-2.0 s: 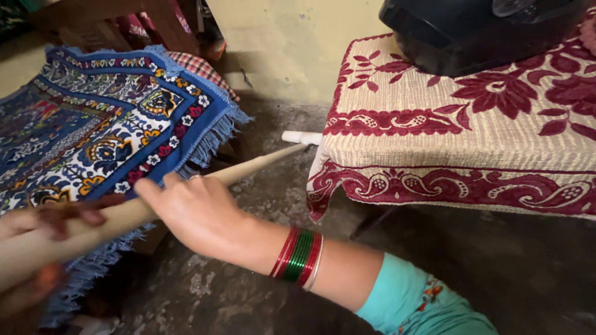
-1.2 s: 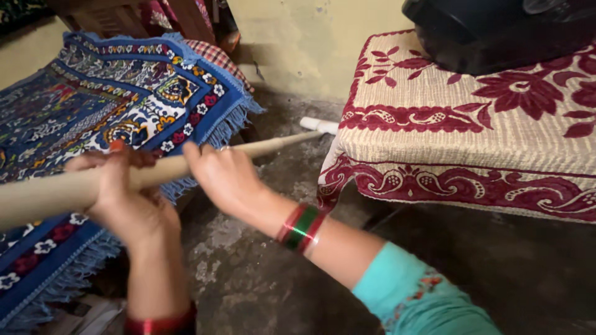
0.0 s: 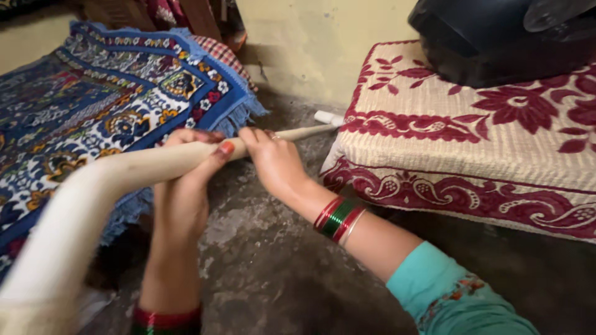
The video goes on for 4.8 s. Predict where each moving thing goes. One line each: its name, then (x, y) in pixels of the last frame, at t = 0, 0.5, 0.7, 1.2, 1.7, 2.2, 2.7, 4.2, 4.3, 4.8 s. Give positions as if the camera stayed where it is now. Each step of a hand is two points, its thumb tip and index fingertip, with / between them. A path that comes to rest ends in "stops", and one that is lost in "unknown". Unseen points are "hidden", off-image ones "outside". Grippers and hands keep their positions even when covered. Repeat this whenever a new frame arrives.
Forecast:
cream vacuum cleaner wand with floor nozzle: (235, 149) (228, 153) (221, 152) (220, 155) (232, 159) (250, 161) (238, 156) (211, 165) (204, 167) (197, 173)
left hand: (224, 152)/(209, 143) (217, 156)/(204, 145) (208, 153)/(196, 144) (207, 160)/(191, 149) (226, 163)/(210, 157) (256, 167)/(249, 162) (252, 159)/(243, 151) (211, 169)/(195, 167) (201, 176)/(184, 172) (191, 180)/(181, 173)
right hand: (258, 147)/(252, 140) (250, 150)/(243, 140) (244, 151)/(236, 142) (244, 161)/(233, 145) (249, 155)/(241, 146) (256, 157)/(251, 153) (251, 159)/(244, 151) (217, 157)/(217, 156) (218, 163)/(216, 161) (203, 185)/(211, 166)

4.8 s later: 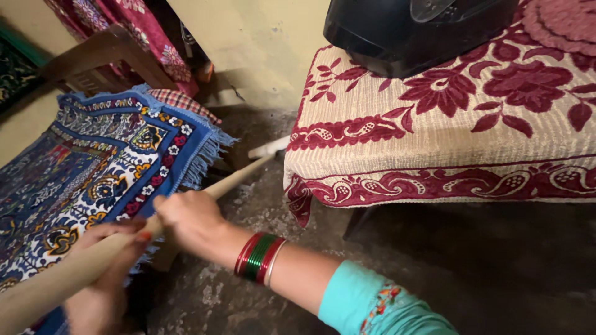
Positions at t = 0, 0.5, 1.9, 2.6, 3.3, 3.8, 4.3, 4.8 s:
cream vacuum cleaner wand with floor nozzle: (152, 227) (147, 220) (127, 227) (156, 213) (146, 226) (167, 222) (202, 198) (227, 178)
left hand: (142, 238)/(133, 233) (97, 238)/(97, 236) (35, 236)/(27, 242) (118, 238)/(114, 224) (129, 234)/(112, 228) (131, 244)/(116, 252) (182, 209)/(166, 207) (220, 191)/(204, 186)
right hand: (165, 234)/(167, 215) (177, 201)/(170, 196) (166, 200)/(172, 199) (186, 209)/(181, 200) (183, 210)/(180, 204) (203, 205)/(194, 195) (226, 184)/(222, 181) (243, 170)/(239, 165)

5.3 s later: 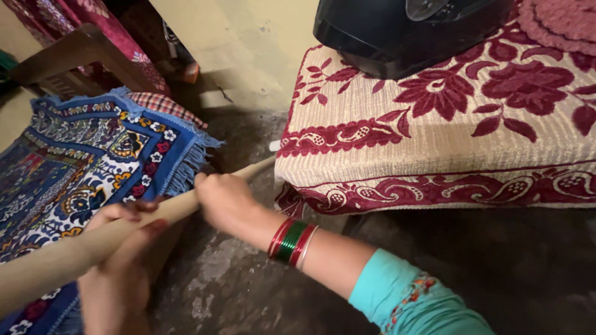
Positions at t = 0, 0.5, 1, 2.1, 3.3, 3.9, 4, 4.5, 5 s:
cream vacuum cleaner wand with floor nozzle: (179, 207) (174, 221) (161, 224) (138, 235) (137, 253) (174, 234) (176, 233) (207, 210) (217, 204)
left hand: (158, 237)/(156, 227) (151, 242)/(132, 234) (130, 245)/(112, 237) (109, 265)/(91, 252) (107, 288)/(93, 276) (154, 264)/(142, 253) (151, 268)/(142, 256) (188, 236)/(179, 222) (203, 230)/(192, 213)
right hand: (213, 196)/(209, 190) (201, 204)/(199, 201) (196, 210)/(193, 206) (186, 222)/(181, 214) (183, 234)/(180, 227) (205, 220)/(205, 212) (208, 220)/(208, 211) (232, 198)/(234, 188) (240, 193)/(237, 187)

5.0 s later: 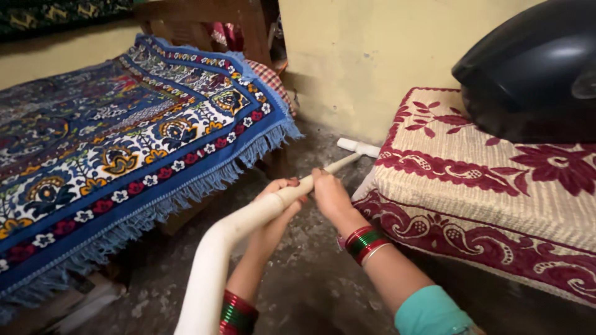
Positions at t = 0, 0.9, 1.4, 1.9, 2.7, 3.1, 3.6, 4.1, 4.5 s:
cream vacuum cleaner wand with floor nozzle: (304, 185) (317, 189) (313, 185) (313, 187) (304, 189) (290, 189) (288, 204) (278, 199) (278, 202)
left hand: (301, 200)/(298, 182) (309, 210)/(309, 209) (320, 191)/(319, 196) (324, 194)/(320, 189) (315, 200)/(312, 192) (294, 199)/(291, 197) (287, 233)/(295, 213) (285, 217)/(283, 199) (282, 221)/(279, 200)
right hand: (315, 186)/(315, 179) (322, 192)/(323, 184) (315, 189)/(319, 176) (313, 185)/(316, 177) (308, 189)/(309, 180) (299, 191)/(300, 182) (291, 206)/(294, 192) (285, 205)/(290, 194) (285, 200)/(288, 196)

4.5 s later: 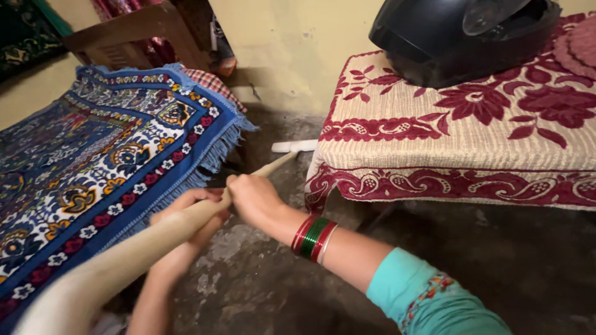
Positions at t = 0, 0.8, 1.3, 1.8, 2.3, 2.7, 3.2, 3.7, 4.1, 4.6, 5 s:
cream vacuum cleaner wand with floor nozzle: (222, 199) (207, 199) (220, 201) (213, 201) (185, 206) (167, 218) (178, 216) (179, 223) (185, 213) (193, 207) (187, 208)
left hand: (223, 215)/(215, 198) (205, 215)/(199, 197) (220, 219)/(213, 201) (216, 217)/(208, 199) (171, 232)/(171, 212) (153, 241)/(149, 222) (163, 244)/(161, 221) (164, 252)/(167, 228) (172, 236)/(175, 216) (184, 227)/(184, 206) (169, 225)/(159, 206)
right hand: (234, 195)/(236, 191) (227, 194)/(225, 189) (231, 197)/(232, 192) (223, 195)/(225, 191) (205, 198)/(203, 198) (195, 218)/(193, 210) (202, 221)/(202, 206) (204, 223)/(204, 206) (204, 214)/(204, 202) (214, 213)/(215, 201) (215, 208)/(216, 198)

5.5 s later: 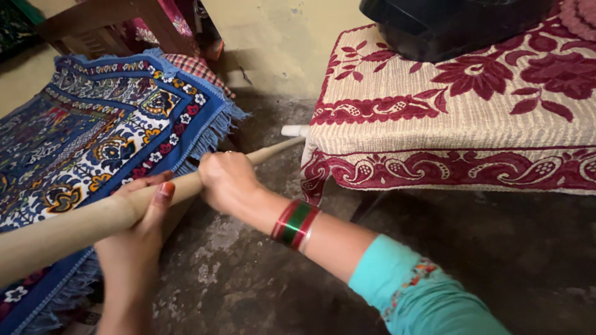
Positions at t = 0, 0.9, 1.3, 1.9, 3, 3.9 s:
cream vacuum cleaner wand with floor nozzle: (186, 186) (194, 184) (214, 186) (248, 164) (243, 164) (220, 175)
left hand: (169, 187)/(164, 182) (176, 189)/(175, 181) (203, 198)/(199, 187) (247, 175)/(239, 160) (248, 173)/(237, 158) (226, 180)/(211, 169)
right hand: (211, 182)/(212, 172) (225, 177)/(222, 170) (238, 174)/(237, 171) (262, 154)/(261, 151) (249, 162)/(247, 158) (227, 168)/(229, 170)

